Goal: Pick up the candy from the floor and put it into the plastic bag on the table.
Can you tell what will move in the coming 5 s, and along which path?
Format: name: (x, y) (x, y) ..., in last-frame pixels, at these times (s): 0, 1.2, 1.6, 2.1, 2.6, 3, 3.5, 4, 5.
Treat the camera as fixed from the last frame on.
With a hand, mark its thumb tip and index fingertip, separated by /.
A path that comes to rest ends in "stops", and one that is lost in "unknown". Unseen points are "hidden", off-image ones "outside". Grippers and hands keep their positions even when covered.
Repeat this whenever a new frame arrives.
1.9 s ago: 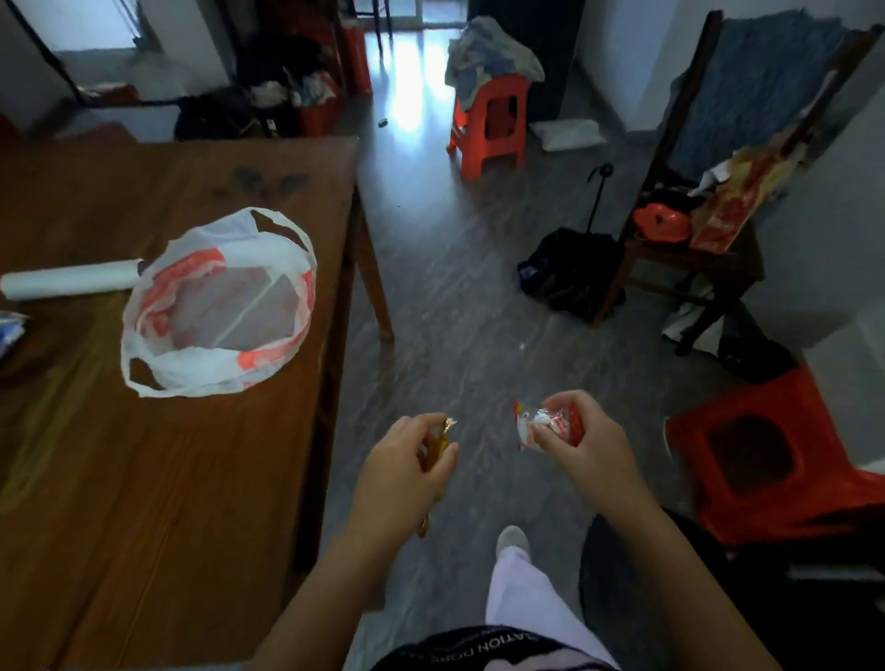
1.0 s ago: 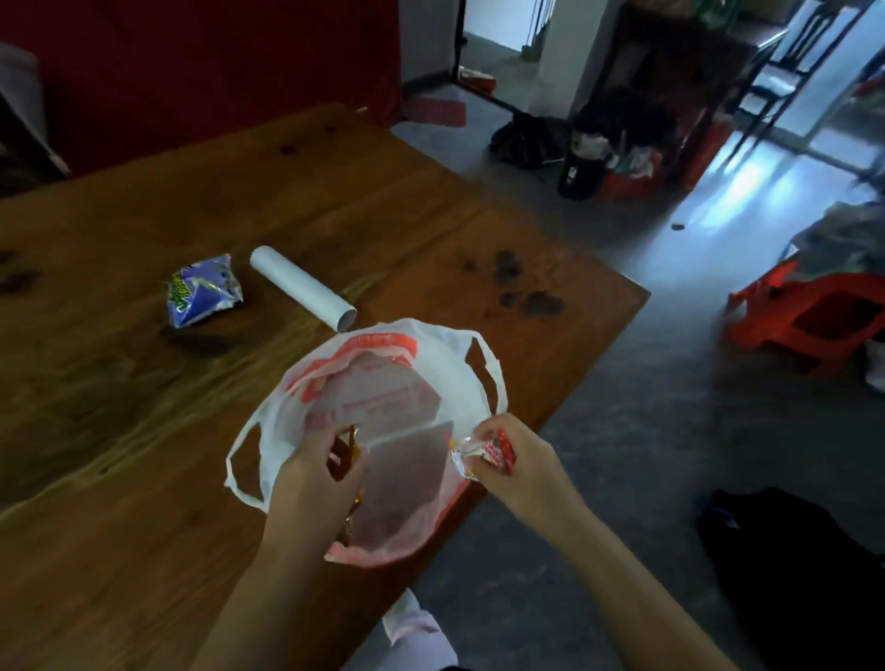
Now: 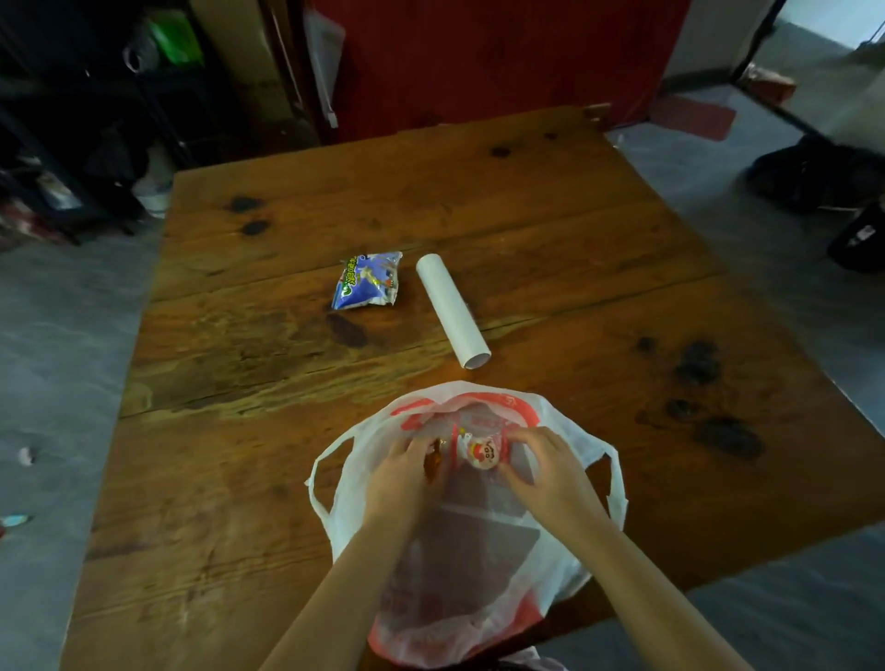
yellow wrapped candy: (83, 640) (83, 640) (83, 640) (83, 640) (83, 640) (83, 640) (77, 648) (93, 642) (124, 629)
left hand: (446, 440)/(437, 419) outside outside outside outside outside outside outside outside
right hand: (493, 458)/(500, 428) outside outside outside outside outside/(55, 658) (76, 655)/(73, 644) (93, 647)/(83, 643) (122, 633)/(116, 627)

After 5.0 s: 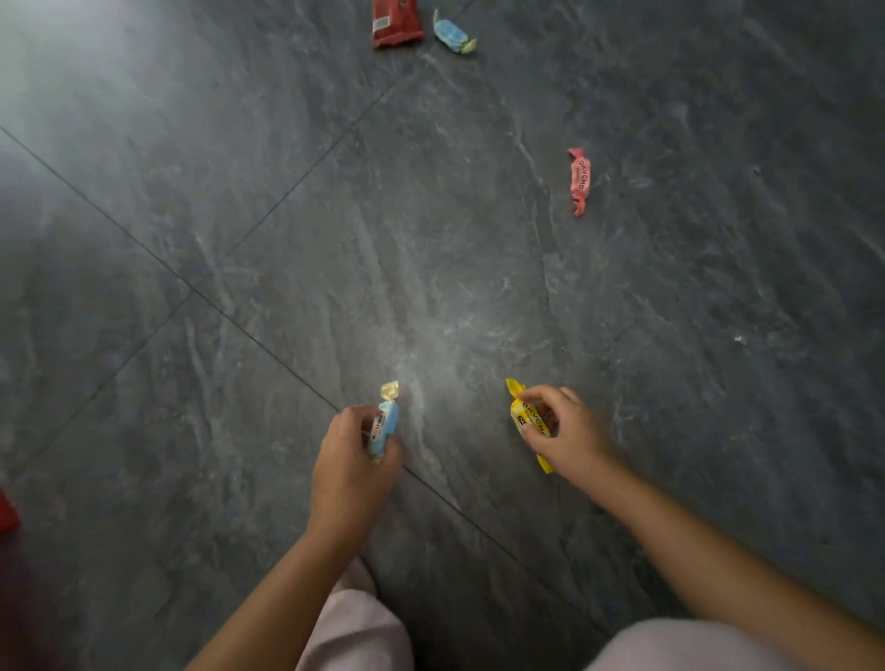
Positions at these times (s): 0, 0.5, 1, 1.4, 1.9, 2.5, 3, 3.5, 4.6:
yellow wrapped candy: (528, 419) (634, 377) hidden hidden hidden hidden hidden hidden hidden
light blue wrapped candy: (383, 427) (299, 297) hidden hidden hidden hidden hidden hidden hidden
left hand: (391, 439)/(386, 418) (291, 312)/(307, 251) unknown
right hand: (523, 423)/(517, 398) (620, 381)/(619, 340) unknown

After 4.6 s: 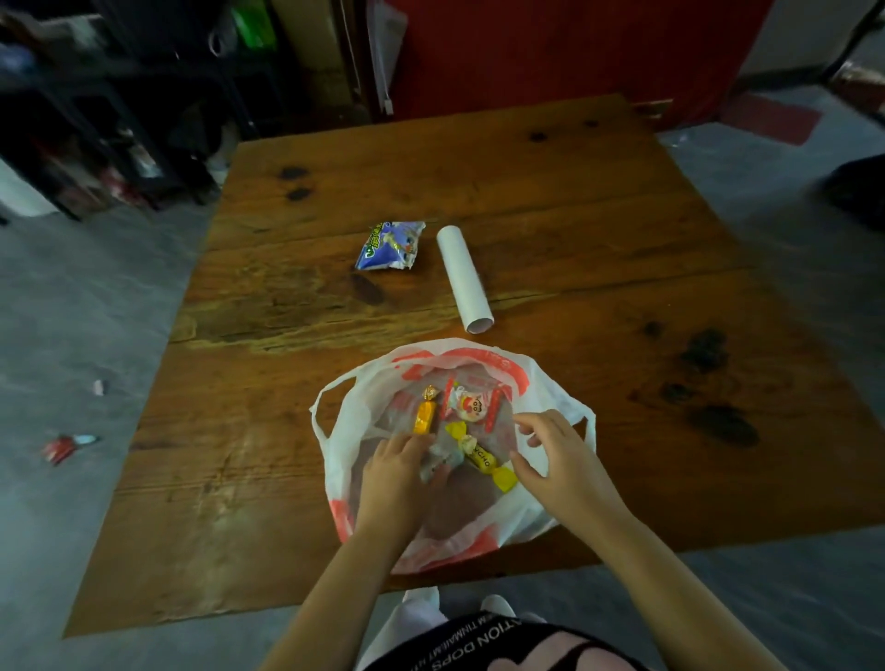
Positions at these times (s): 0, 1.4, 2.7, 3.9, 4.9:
left hand: (446, 458)/(433, 431) outside outside outside (30, 457)/(31, 451)
right hand: (506, 450)/(509, 411) outside outside (54, 435)/(60, 430) (82, 452)/(93, 440)

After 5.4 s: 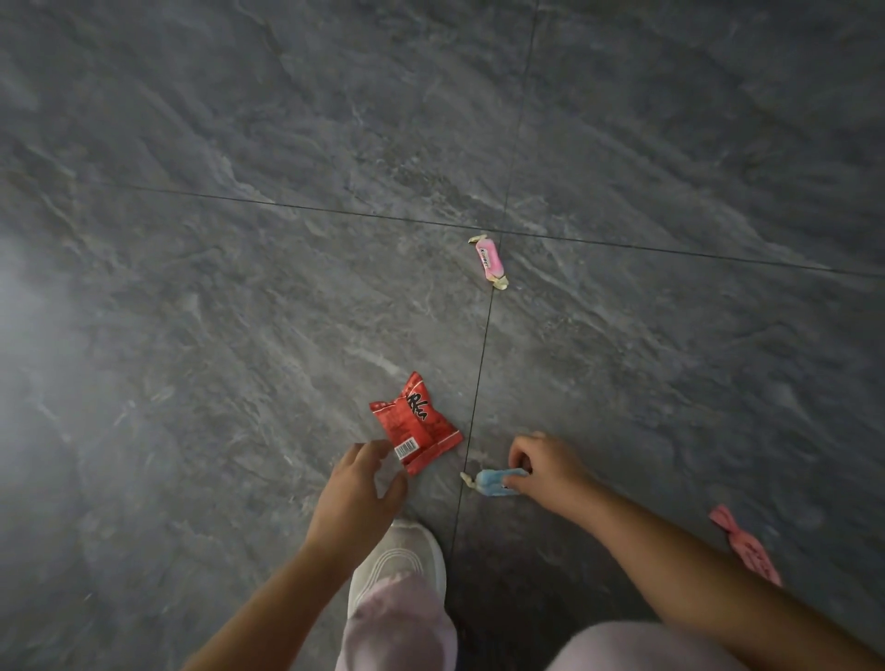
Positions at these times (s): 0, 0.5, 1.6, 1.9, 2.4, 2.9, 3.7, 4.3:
light blue wrapped candy: (499, 481) (562, 429) hidden hidden hidden hidden hidden hidden
left hand: (402, 467)/(395, 436) (442, 421)/(390, 389) unknown
right hand: (503, 473)/(512, 467) (565, 433)/(566, 420) unknown

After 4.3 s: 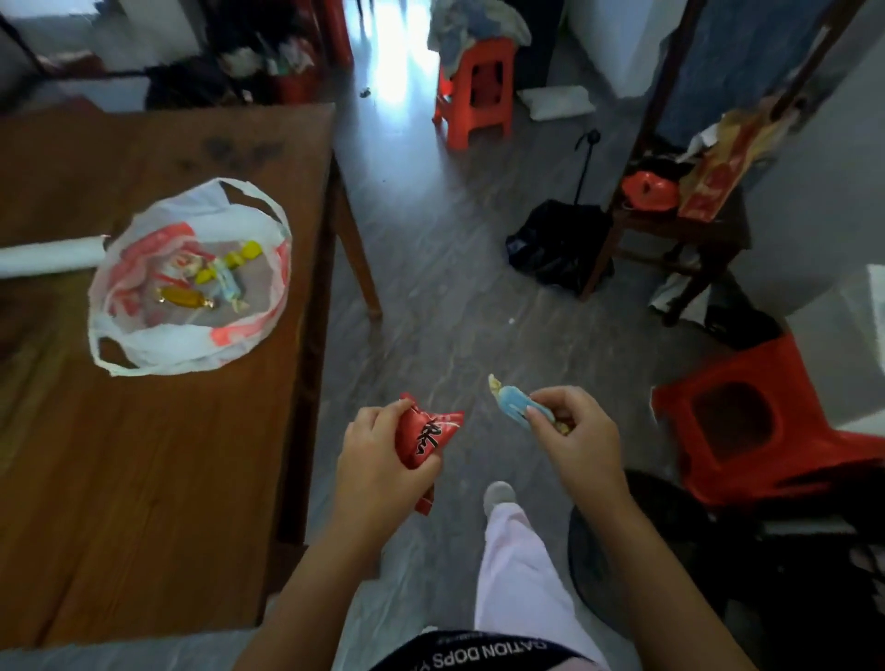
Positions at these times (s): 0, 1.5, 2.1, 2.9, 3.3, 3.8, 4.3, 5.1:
light blue wrapped candy: (521, 407) (195, 215) (196, 239) hidden hidden hidden hidden hidden
red snack packet: (426, 440) (182, 304) (181, 313) (181, 313) hidden hidden hidden hidden
left hand: (442, 447)/(408, 389) (173, 266)/(132, 271) (234, 276)/(217, 306) (359, 613)/(369, 650) outside unknown
right hand: (527, 409)/(528, 402) (197, 212)/(189, 208) (183, 238)/(168, 238) (240, 575)/(238, 589) outside unknown

